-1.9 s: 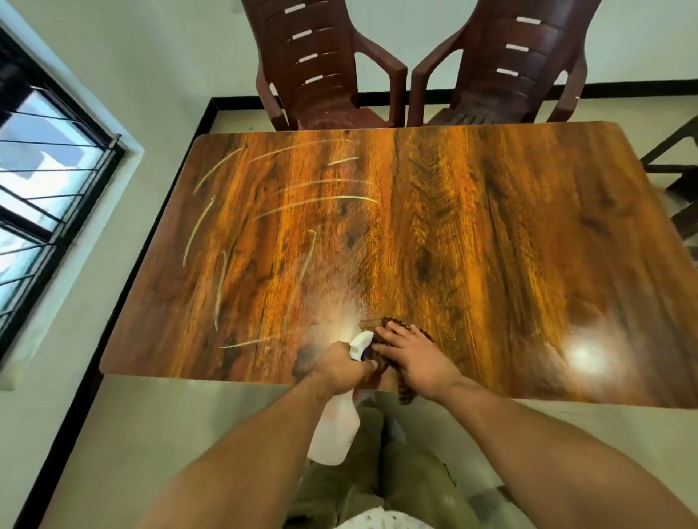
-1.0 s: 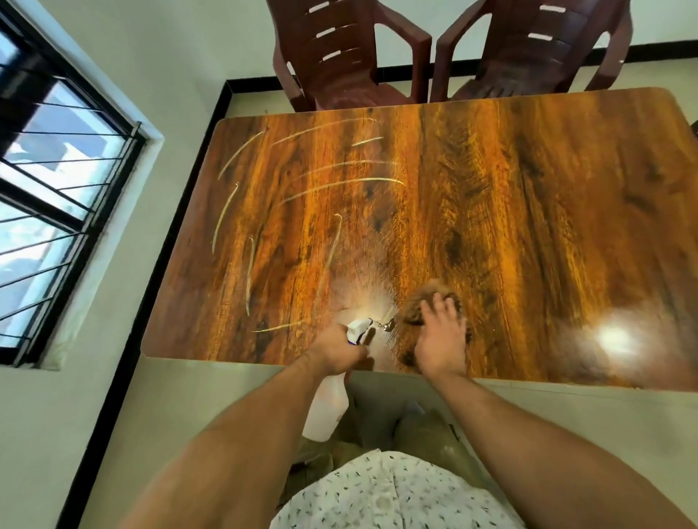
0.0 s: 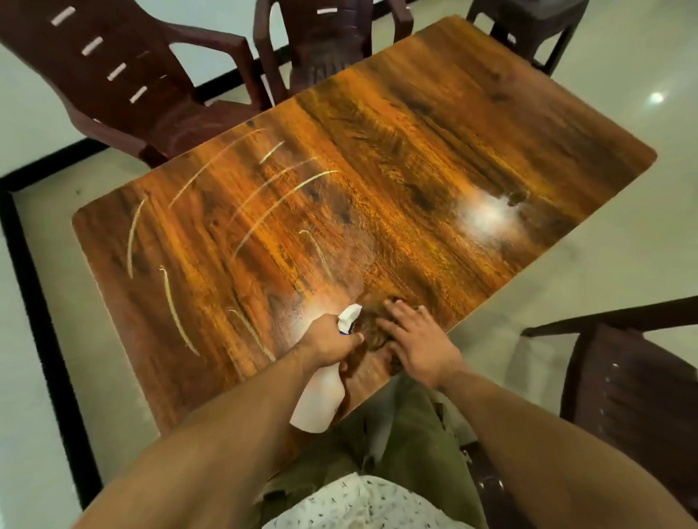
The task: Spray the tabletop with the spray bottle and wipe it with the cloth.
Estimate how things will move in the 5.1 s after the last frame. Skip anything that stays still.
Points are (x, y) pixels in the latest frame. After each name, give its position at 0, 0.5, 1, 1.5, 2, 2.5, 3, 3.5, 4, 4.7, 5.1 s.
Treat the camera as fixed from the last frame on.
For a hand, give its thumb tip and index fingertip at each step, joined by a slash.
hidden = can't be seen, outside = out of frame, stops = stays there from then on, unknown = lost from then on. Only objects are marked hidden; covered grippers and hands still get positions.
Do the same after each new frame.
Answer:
white spray bottle: (325, 382) (309, 361) (304, 308) (292, 264) (270, 203) (249, 188) (233, 201) (239, 221) (228, 257) (204, 221) (187, 225)
brown checked cloth: (381, 324) (367, 291) (336, 239) (294, 195) (279, 149) (256, 127) (241, 127) (275, 139) (275, 138) (242, 133) (218, 169)
left hand: (359, 336)/(348, 337) (339, 312)/(330, 321) (325, 261)/(316, 269) (297, 214)/(291, 227) (271, 162)/(267, 170) (249, 140)/(239, 152) (236, 158)/(229, 170) (251, 186)/(242, 195) (233, 212)/(227, 222) (193, 173)/(186, 177) (176, 179)/(174, 184)
right hand: (387, 338)/(378, 311) (369, 296)/(372, 268) (341, 246)/(343, 222) (302, 202)/(296, 183) (282, 158)/(268, 143) (264, 130)/(247, 118) (245, 127)/(233, 115) (282, 131)/(278, 117) (280, 139)/(278, 119) (240, 126)/(242, 117) (224, 152)/(215, 146)

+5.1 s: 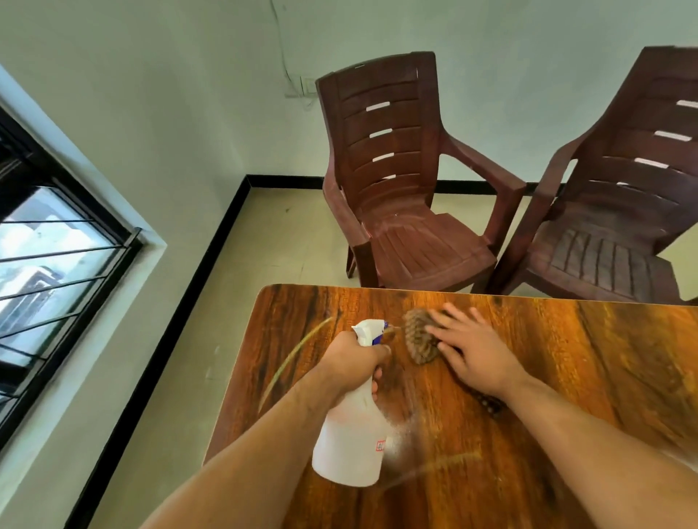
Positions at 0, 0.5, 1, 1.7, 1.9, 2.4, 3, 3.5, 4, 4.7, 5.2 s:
white spray bottle: (356, 418) (322, 430) outside outside outside outside outside outside outside outside outside
brown checked cloth: (428, 340) (385, 376) (489, 446) outside outside outside outside outside outside outside outside
left hand: (382, 348)/(375, 349) (362, 360)/(353, 363) (382, 526)/(384, 480) outside outside outside outside outside outside outside outside
right hand: (451, 330)/(441, 311) (400, 382)/(385, 358) (484, 466)/(488, 428) outside outside outside outside outside outside outside outside

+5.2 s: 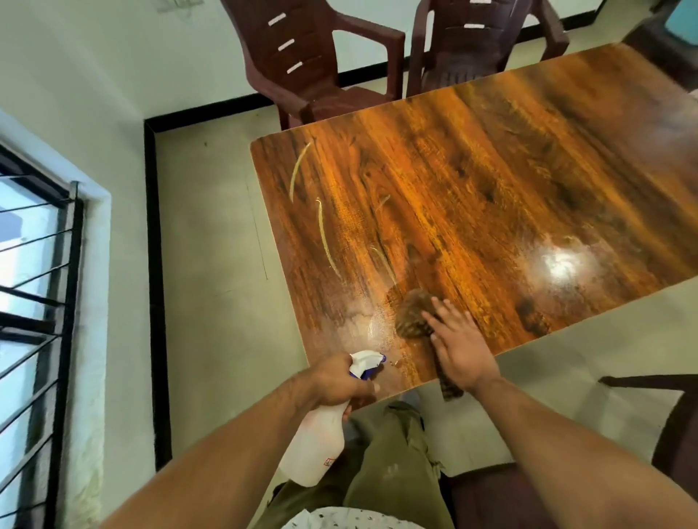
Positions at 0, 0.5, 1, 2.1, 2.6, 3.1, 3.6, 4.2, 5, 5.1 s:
white spray bottle: (323, 429) (308, 437) (307, 442) (255, 428) (254, 363) (297, 259) (314, 207) (304, 150) (274, 103) (273, 105)
brown checked cloth: (421, 324) (430, 303) (395, 318) (392, 314) (397, 332) (383, 256) (389, 255) (408, 216) (319, 119) (337, 134)
left hand: (374, 394)/(364, 383) (355, 391)/(342, 380) (348, 382)/(328, 372) (299, 376)/(290, 373) (310, 333)/(300, 330) (348, 251)/(338, 247) (363, 206)/(355, 206) (343, 149)/(347, 147) (314, 102)/(307, 105) (313, 105)/(309, 105)
right hand: (436, 327)/(432, 305) (436, 314)/(438, 292) (410, 322)/(405, 298) (394, 342)/(400, 311) (374, 340)/(409, 324) (369, 273)/(400, 258) (382, 266)/(409, 267) (392, 213)/(417, 224) (313, 127)/(332, 118) (331, 141)/(353, 136)

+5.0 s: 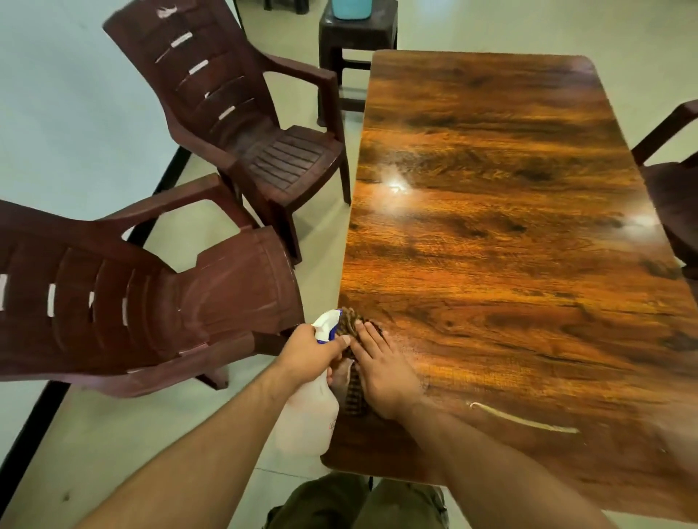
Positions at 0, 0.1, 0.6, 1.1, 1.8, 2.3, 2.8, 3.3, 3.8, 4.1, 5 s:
white spray bottle: (311, 398) (316, 403) (345, 429) (448, 485) outside outside (348, 523) (274, 522) outside outside outside
brown checked cloth: (354, 344) (389, 332) (398, 379) (590, 396) (580, 453) (531, 430) (422, 436) (351, 424) (434, 468) (550, 467) (548, 472)
left hand: (347, 340)/(338, 350) (355, 345)/(344, 349) (393, 373)/(376, 372) (502, 433)/(473, 428) (578, 502)/(533, 485) (493, 481)/(467, 473) (396, 467)/(381, 456) (325, 453)/(315, 456) (430, 481)/(416, 486) (522, 514)/(495, 520) (495, 519)/(491, 516)
right hand: (367, 358)/(361, 325) (402, 346)/(404, 315) (431, 388)/(423, 354) (610, 422)/(608, 385) (619, 495)/(585, 445) (559, 470)/(540, 417) (459, 461)/(438, 419) (382, 435)/(357, 402) (474, 510)/(444, 463) outside/(550, 470) (557, 521)/(548, 467)

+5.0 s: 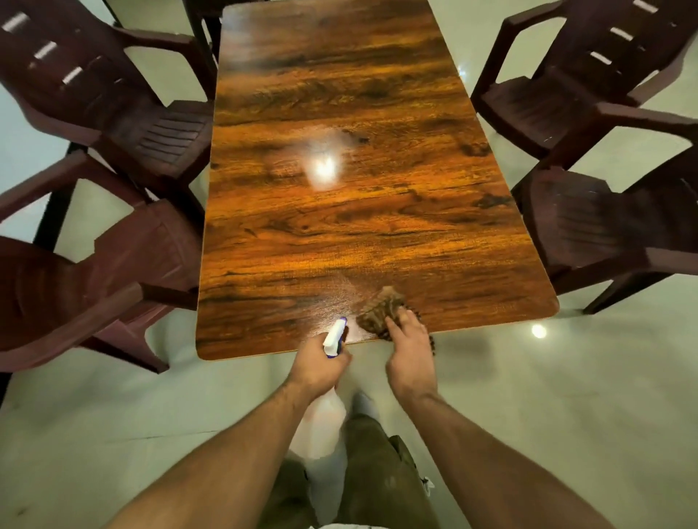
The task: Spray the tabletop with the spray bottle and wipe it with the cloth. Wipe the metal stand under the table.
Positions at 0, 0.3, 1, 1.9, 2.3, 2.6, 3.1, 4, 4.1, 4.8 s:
white spray bottle: (323, 404) (247, 439) (249, 423) (291, 334) (293, 318) (297, 316) (298, 320) (304, 324) stops
brown checked cloth: (385, 314) (251, 341) (269, 357) (319, 281) (304, 280) (302, 279) (303, 278) (310, 294) (303, 275) (308, 284)
left hand: (341, 356)/(338, 355) (260, 395)/(255, 383) (253, 395)/(253, 387) (292, 314)/(294, 313) (292, 300)/(292, 297) (297, 298)/(296, 298) (296, 302)/(295, 300) (301, 306)/(301, 306) (301, 304)/(299, 305) (300, 311)/(300, 311)
right hand: (393, 347)/(385, 311) (273, 359)/(257, 335) (276, 357)/(269, 348) (324, 281)/(312, 280) (306, 273)/(300, 281) (311, 290)/(295, 275) (312, 290)/(297, 272) (316, 294)/(296, 282) (312, 289)/(295, 274) (315, 292)/(298, 273)

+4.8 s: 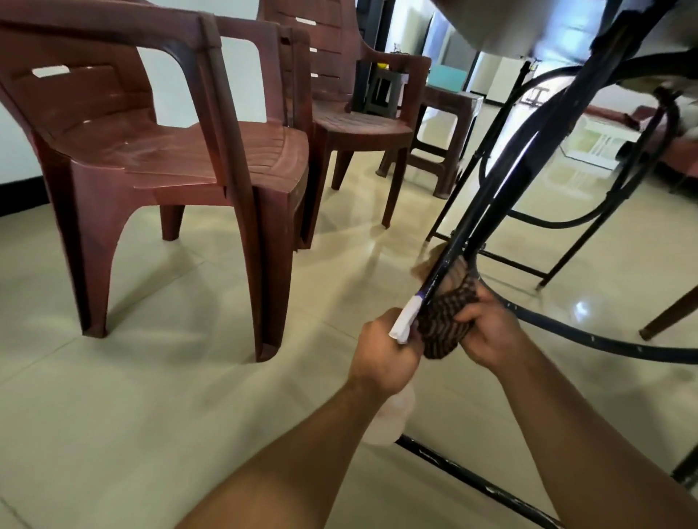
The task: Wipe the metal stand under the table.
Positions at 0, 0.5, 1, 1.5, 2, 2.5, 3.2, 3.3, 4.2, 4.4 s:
white spray bottle: (392, 387) (366, 412) (347, 476) (322, 498) (305, 495) (330, 467) (392, 382) (389, 387) (376, 404) (380, 407)
brown checked cloth: (446, 305) (414, 344) (393, 398) (373, 380) (365, 429) (385, 367) (444, 257) (442, 253) (436, 286) (440, 263)
left hand: (407, 343)/(408, 340) (385, 367)/(389, 359) (362, 423)/(366, 418) (341, 444)/(343, 443) (323, 443)/(324, 443) (351, 417)/(355, 415) (404, 340)/(406, 336) (400, 345)/(403, 340) (390, 362)/(393, 357) (393, 364)/(396, 357)
right hand: (455, 326)/(438, 276) (425, 362)/(399, 329) (400, 392)/(375, 367) (387, 397)/(368, 370) (368, 414)/(360, 411) (385, 369)/(387, 343) (440, 275)/(449, 240) (429, 285)/(421, 248) (455, 282)/(458, 251) (449, 279)/(454, 245)

